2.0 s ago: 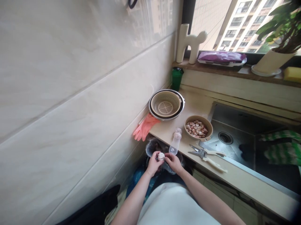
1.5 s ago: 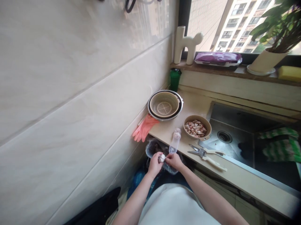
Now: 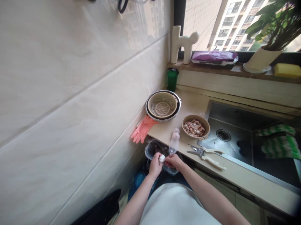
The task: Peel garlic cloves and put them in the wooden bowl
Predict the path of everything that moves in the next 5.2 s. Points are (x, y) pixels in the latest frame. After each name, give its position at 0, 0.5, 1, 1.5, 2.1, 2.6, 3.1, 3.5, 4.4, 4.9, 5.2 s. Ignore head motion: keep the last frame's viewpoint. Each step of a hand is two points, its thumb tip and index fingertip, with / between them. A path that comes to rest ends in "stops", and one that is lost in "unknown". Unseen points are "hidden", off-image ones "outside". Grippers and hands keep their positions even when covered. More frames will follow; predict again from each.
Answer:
left hand: (162, 163)/(162, 157) (165, 163)/(160, 157) (162, 159)/(158, 154) (163, 159)/(160, 152) (164, 161)/(161, 155) (162, 159)/(159, 155) (164, 159)/(162, 156) (163, 158)/(161, 159) (165, 159)/(160, 157) (167, 166)/(162, 155) (163, 161)/(161, 154)
right hand: (165, 160)/(165, 162) (165, 159)/(167, 161) (169, 158)/(169, 159) (164, 156)/(163, 156) (167, 157)/(165, 158) (166, 153)/(164, 157) (166, 153)/(166, 156) (163, 156)/(163, 159) (167, 155)/(167, 158) (165, 155)/(166, 158) (167, 156)/(167, 157)

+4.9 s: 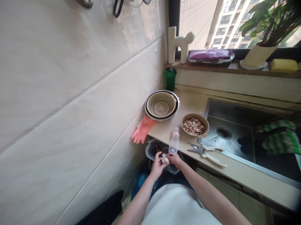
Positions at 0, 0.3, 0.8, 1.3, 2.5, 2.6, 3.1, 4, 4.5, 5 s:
garlic bulb: (165, 161) (161, 157) (158, 159) (185, 144) (194, 128) (194, 128) (195, 128) stops
left hand: (167, 165)/(162, 154) (164, 160)/(161, 154) (162, 160)/(161, 158) (193, 147)/(188, 144) (203, 130)/(196, 126) (203, 129)/(196, 127) (206, 133)/(200, 128) (195, 124)/(196, 129) (197, 123)/(197, 129) (197, 121)/(199, 127)
right hand: (165, 155)/(166, 157) (168, 155)/(167, 157) (162, 157)/(163, 159) (188, 141)/(190, 145) (197, 122)/(197, 127) (198, 121)/(196, 126) (199, 129)/(198, 131) (197, 130)/(196, 131) (198, 126)/(197, 130) (200, 119)/(196, 126)

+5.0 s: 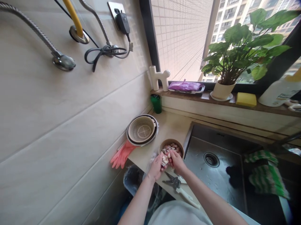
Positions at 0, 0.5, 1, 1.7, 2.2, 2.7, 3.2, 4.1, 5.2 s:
garlic bulb: (165, 161) (160, 158) (162, 161) (160, 160) (148, 171) (129, 188) (155, 161) (158, 165) (157, 162)
left hand: (164, 152)/(168, 157) (157, 151)/(161, 154) (161, 154)/(164, 156) (156, 154)/(161, 155) (147, 168)/(150, 165) (136, 189)/(133, 181) (162, 164)/(162, 157) (165, 167)/(162, 164) (165, 166)/(162, 161)
right hand: (169, 149)/(167, 155) (169, 152)/(170, 149) (163, 160)/(164, 164) (173, 148)/(171, 149) (151, 170)/(150, 169) (131, 186)/(133, 187) (160, 161)/(160, 161) (160, 162)/(159, 164) (165, 153)/(165, 157)

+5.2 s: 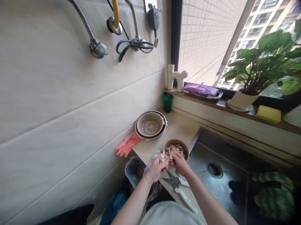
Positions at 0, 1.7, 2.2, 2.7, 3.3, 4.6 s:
garlic bulb: (163, 157) (136, 174) (134, 175) (131, 174) (135, 173) (155, 160)
left hand: (170, 162)/(168, 157) (134, 170)/(139, 173) (130, 168)/(135, 175) (135, 175)/(135, 171) (139, 175)/(140, 171) (160, 159)/(158, 158)
right hand: (171, 151)/(170, 155) (136, 174)/(140, 177) (138, 172)/(138, 180) (140, 176)/(140, 176) (136, 173)/(137, 174) (164, 158)/(161, 155)

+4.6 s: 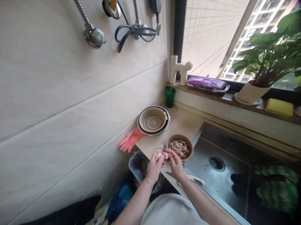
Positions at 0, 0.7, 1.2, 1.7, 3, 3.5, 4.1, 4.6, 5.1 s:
garlic bulb: (159, 156) (157, 162) (145, 170) (138, 172) (133, 173) (135, 172) (141, 170) (137, 177) (140, 172)
left hand: (164, 155)/(163, 154) (161, 164)/(160, 159) (151, 171)/(151, 169) (143, 171)/(143, 170) (136, 172)/(139, 171) (140, 171)/(141, 171) (146, 172)/(146, 168) (142, 178)/(144, 177) (141, 174)/(143, 168)
right hand: (169, 154)/(165, 150) (160, 164)/(157, 159) (147, 171)/(147, 174) unknown

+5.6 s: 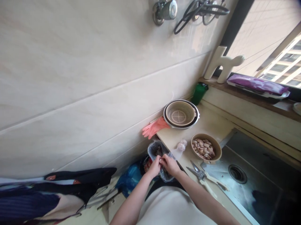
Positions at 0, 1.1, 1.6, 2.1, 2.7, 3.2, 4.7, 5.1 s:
garlic bulb: (160, 159) (166, 156) (165, 159) (164, 159) (159, 160) (174, 160) (203, 146) hidden
left hand: (163, 163)/(163, 161) (166, 155)/(166, 156) (166, 157)/(167, 158) (163, 155)/(166, 158) (158, 154)/(161, 158) (177, 159)/(177, 158) (209, 148)/(204, 148) (193, 139)/(191, 136)
right hand: (162, 160)/(162, 161) (206, 147)/(205, 148) (165, 160)/(166, 162) (166, 158)/(164, 163) (167, 162)/(167, 164) (176, 162)/(173, 158) (215, 147)/(212, 146) (213, 154)/(210, 152)

